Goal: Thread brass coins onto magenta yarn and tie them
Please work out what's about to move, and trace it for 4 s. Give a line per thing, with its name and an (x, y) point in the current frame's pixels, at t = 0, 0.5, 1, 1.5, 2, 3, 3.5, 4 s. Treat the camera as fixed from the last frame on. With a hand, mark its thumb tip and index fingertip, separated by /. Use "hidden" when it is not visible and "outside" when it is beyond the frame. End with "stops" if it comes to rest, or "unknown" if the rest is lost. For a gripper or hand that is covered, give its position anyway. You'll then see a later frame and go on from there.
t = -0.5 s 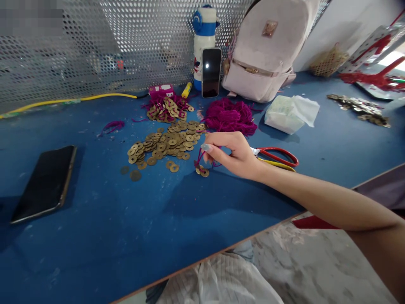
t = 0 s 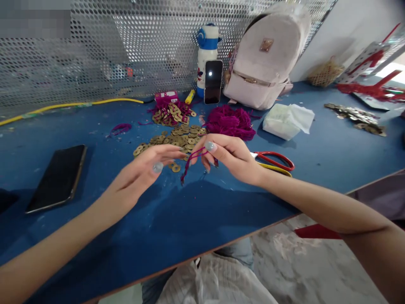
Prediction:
magenta yarn strand with threaded brass coins: (187, 166) (189, 163) (182, 163) (180, 162) (180, 166) (186, 181) (187, 189) (186, 173)
left hand: (163, 163)/(179, 149) (188, 177)/(190, 179) (176, 170)/(181, 162) (170, 165)/(172, 162) (171, 162)/(170, 159) (178, 186)/(178, 188) (177, 204)/(170, 212) (186, 178)/(190, 167)
right hand: (205, 144)/(200, 164) (207, 132)/(211, 152) (206, 136)/(212, 154) (205, 140)/(210, 157) (203, 162)/(200, 173) (202, 152)/(201, 153) (219, 123)/(216, 125) (190, 172)/(196, 178)

